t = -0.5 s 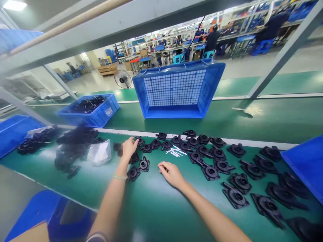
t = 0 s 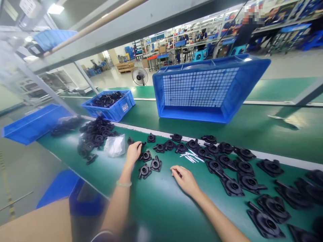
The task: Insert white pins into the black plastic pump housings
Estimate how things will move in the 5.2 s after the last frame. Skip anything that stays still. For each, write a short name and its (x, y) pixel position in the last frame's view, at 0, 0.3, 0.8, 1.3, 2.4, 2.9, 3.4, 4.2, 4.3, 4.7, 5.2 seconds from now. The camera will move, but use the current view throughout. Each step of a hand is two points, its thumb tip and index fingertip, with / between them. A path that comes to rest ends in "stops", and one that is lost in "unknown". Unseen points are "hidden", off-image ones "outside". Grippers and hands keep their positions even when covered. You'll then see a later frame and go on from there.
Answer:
clear plastic bag of pins: (115, 146) (115, 146) (115, 146) (115, 146) (115, 146) (115, 146) (115, 146) (115, 146) (115, 146) (109, 148) (131, 142)
black plastic pump housing: hidden hidden (134, 153) (134, 155) (134, 155) (137, 159) (143, 162) stops
left hand: (142, 145)/(143, 143) (138, 143)/(138, 141) (133, 144)/(132, 145) (128, 143)/(127, 143) (138, 154)/(136, 155) (137, 150)/(136, 154) (141, 150)/(139, 154) (143, 150)/(142, 154) (141, 148)/(141, 151) (120, 144)/(115, 141) (127, 144)/(127, 142)
right hand: (174, 171)/(171, 172) (173, 171)/(171, 171) (173, 171)/(171, 172) (173, 172)/(171, 172) (173, 171)/(171, 171) (173, 171)/(171, 172) (173, 171)/(171, 172) (186, 165)/(189, 157) (185, 166)/(188, 157) (186, 166)/(188, 158) (180, 169)/(179, 162)

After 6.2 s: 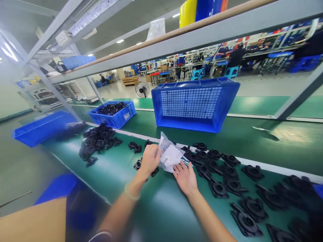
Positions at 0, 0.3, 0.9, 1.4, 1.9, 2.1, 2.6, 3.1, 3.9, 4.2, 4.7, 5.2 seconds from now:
clear plastic bag of pins: (170, 154) (182, 155) (151, 122) (139, 122) stops
black plastic pump housing: (154, 171) (154, 171) (154, 171) (154, 171) (154, 171) (154, 171) (154, 171) (154, 171) (154, 167) (169, 171) (171, 173) (173, 175)
handful of white pins: hidden (180, 173) (183, 171) (182, 163) (176, 160) (177, 160) (182, 162) stops
white pin: hidden hidden hidden hidden hidden hidden hidden (187, 172) (177, 174) (174, 174) (178, 175) (176, 178)
left hand: (159, 150)/(161, 151) (177, 152)/(178, 153) (144, 120)/(144, 123) (161, 148)/(163, 149) (174, 168)/(176, 168) (169, 164)/(170, 163) (162, 160)/(162, 159) (187, 194)/(189, 184) (155, 167)/(153, 166) (166, 165)/(165, 169) (170, 164)/(168, 170) (172, 167)/(170, 173)
right hand: (188, 161)/(178, 159) (186, 162)/(181, 159) (182, 162)/(181, 163) (182, 162)/(178, 163) (177, 154)/(175, 155) (177, 156)/(175, 154) (170, 175)/(171, 180) (197, 167)/(193, 172) (178, 180)/(173, 172) (177, 175)/(174, 175) (178, 176)/(174, 176) (177, 179)/(175, 185)

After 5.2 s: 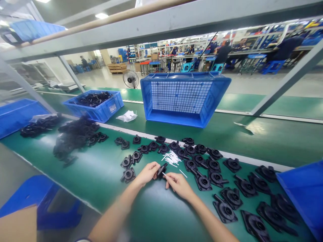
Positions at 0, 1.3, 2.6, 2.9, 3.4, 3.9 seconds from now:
black plastic pump housing: (161, 171) (157, 170) (161, 174) (162, 174) (166, 176) (168, 177)
white pin: (183, 173) hidden (179, 175) (178, 176) (175, 174) (174, 178)
left hand: (161, 165)/(159, 170) (157, 167)/(158, 168) (161, 173)/(161, 173) (162, 173)/(162, 173) (165, 176)/(166, 174) (166, 177)/(168, 175)
right hand: (165, 176)/(164, 182) (178, 169)/(178, 165) (181, 176)/(181, 178) (180, 176)/(180, 179) (180, 178)/(175, 175) (173, 183)/(171, 177)

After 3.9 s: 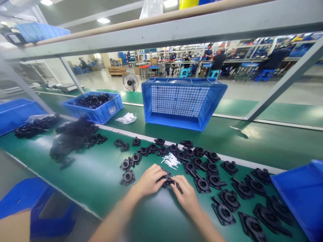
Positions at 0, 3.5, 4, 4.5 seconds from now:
black plastic pump housing: (167, 180) (159, 177) (160, 177) (158, 171)
white pin: (173, 180) hidden hidden (289, 199)
left hand: (166, 179)/(168, 177) (158, 176)/(159, 177) (158, 175)/(159, 174) (159, 169)/(158, 169)

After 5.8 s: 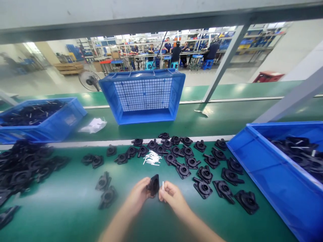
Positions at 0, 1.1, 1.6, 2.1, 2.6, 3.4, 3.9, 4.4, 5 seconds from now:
white pin: (163, 186) (158, 189) (158, 191) (158, 194) hidden hidden (158, 191) stops
left hand: (152, 181)/(152, 186) (152, 179)/(150, 188) (154, 181)/(150, 192) (154, 184)/(150, 195) (154, 186)/(151, 197) (154, 184)/(148, 196) (149, 178)/(147, 192) (145, 175)/(147, 185) (150, 178)/(150, 190)
right hand: (159, 189)/(163, 194) (159, 191)/(157, 194) (159, 193)/(157, 198) (158, 195)/(156, 201) (159, 195)/(156, 202) (158, 196)/(155, 202) (161, 193)/(162, 202) stops

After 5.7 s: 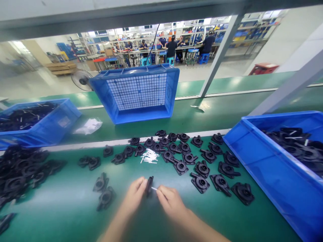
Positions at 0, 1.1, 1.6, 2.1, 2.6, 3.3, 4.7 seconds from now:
black plastic pump housing: (149, 187) (150, 185) (163, 186) (164, 173) (160, 174) (158, 181) (163, 173)
left hand: (148, 180)/(145, 191) (146, 177)/(143, 181) (142, 174)/(142, 179) (141, 174)/(142, 179) (143, 176)/(144, 180) (155, 188)/(157, 189) (140, 175)/(141, 175)
right hand: (157, 191)/(160, 201) (156, 187)/(156, 191) (168, 181)/(166, 191) (169, 172)/(171, 184) (165, 176)/(168, 185) (165, 177)/(165, 190) (172, 173)/(173, 182)

